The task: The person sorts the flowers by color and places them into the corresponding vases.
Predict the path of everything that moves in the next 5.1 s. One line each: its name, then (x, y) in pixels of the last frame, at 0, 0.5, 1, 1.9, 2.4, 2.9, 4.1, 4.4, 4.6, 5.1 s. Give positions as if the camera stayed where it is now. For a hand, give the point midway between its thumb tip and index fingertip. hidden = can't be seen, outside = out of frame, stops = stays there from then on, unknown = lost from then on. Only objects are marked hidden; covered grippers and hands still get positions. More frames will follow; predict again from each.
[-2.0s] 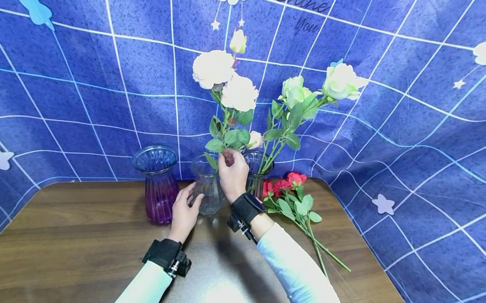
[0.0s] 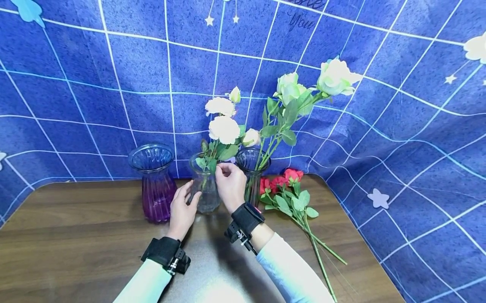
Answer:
left hand: (191, 187) (191, 187) (191, 188) (164, 190) (124, 176) (136, 177) stops
right hand: (212, 166) (216, 173) (223, 183) (278, 190) (302, 203) (307, 216) (301, 230) stops

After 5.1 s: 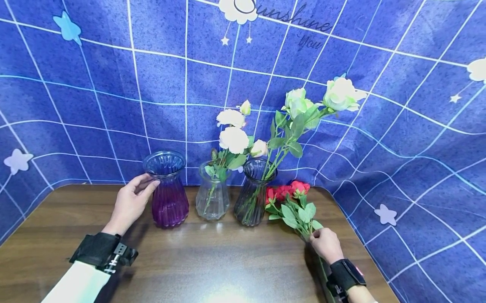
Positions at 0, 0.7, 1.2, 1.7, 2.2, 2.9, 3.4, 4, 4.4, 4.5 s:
long-stemmed red rose: (310, 223) (314, 223) (312, 223) (317, 223) (322, 230) (318, 230) stops
long-stemmed red rose: (292, 220) (300, 218) (296, 222) (302, 214) (301, 219) (299, 224) stops
small red carnation: (293, 206) (299, 204) (295, 207) (303, 200) (303, 208) (295, 212) stops

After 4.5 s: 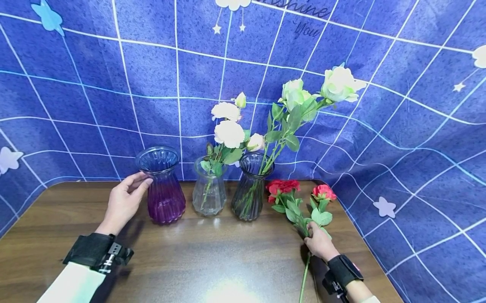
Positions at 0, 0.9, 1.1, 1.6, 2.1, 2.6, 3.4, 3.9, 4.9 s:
long-stemmed red rose: (316, 223) (315, 230) (314, 229) (319, 222) (329, 211) (338, 197) (358, 172) (342, 142) (241, 80)
right hand: (302, 235) (308, 241) (308, 242) (313, 234) (322, 220) (328, 211) (342, 186) (323, 167) (227, 105)

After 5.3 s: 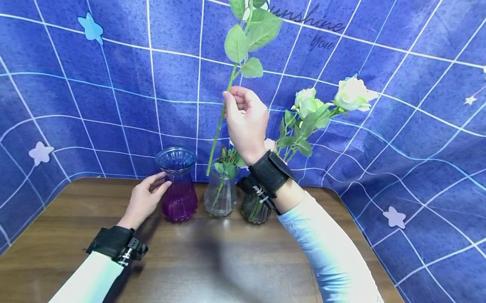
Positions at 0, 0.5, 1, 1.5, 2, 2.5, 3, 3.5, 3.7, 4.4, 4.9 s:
long-stemmed red rose: (234, 72) (220, 66) (212, 68) (205, 73) (201, 80) (201, 89) (202, 102) (200, 114) (201, 119) (196, 130) (198, 133)
right hand: (221, 93) (208, 87) (201, 88) (196, 91) (193, 96) (192, 103) (194, 113) (190, 125) (190, 130) (186, 142) (187, 148)

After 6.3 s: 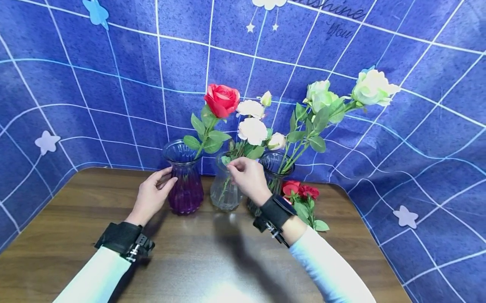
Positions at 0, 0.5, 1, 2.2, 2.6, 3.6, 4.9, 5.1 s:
long-stemmed red rose: (310, 221) (310, 221) (310, 224) (312, 222) (312, 224) (311, 224) (321, 223) (322, 223)
right hand: (223, 167) (291, 186) (312, 241) (310, 241) (312, 246) (320, 242) (318, 239) (320, 243)

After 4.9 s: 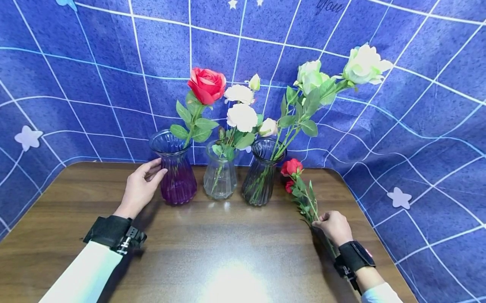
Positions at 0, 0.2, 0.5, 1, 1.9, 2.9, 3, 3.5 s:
long-stemmed red rose: (313, 210) (314, 210) (319, 211) (319, 214) (328, 203) (370, 162) (372, 158) (381, 133)
right hand: (312, 225) (314, 229) (319, 233) (317, 233) (325, 222) (351, 187) (351, 184) (348, 173)

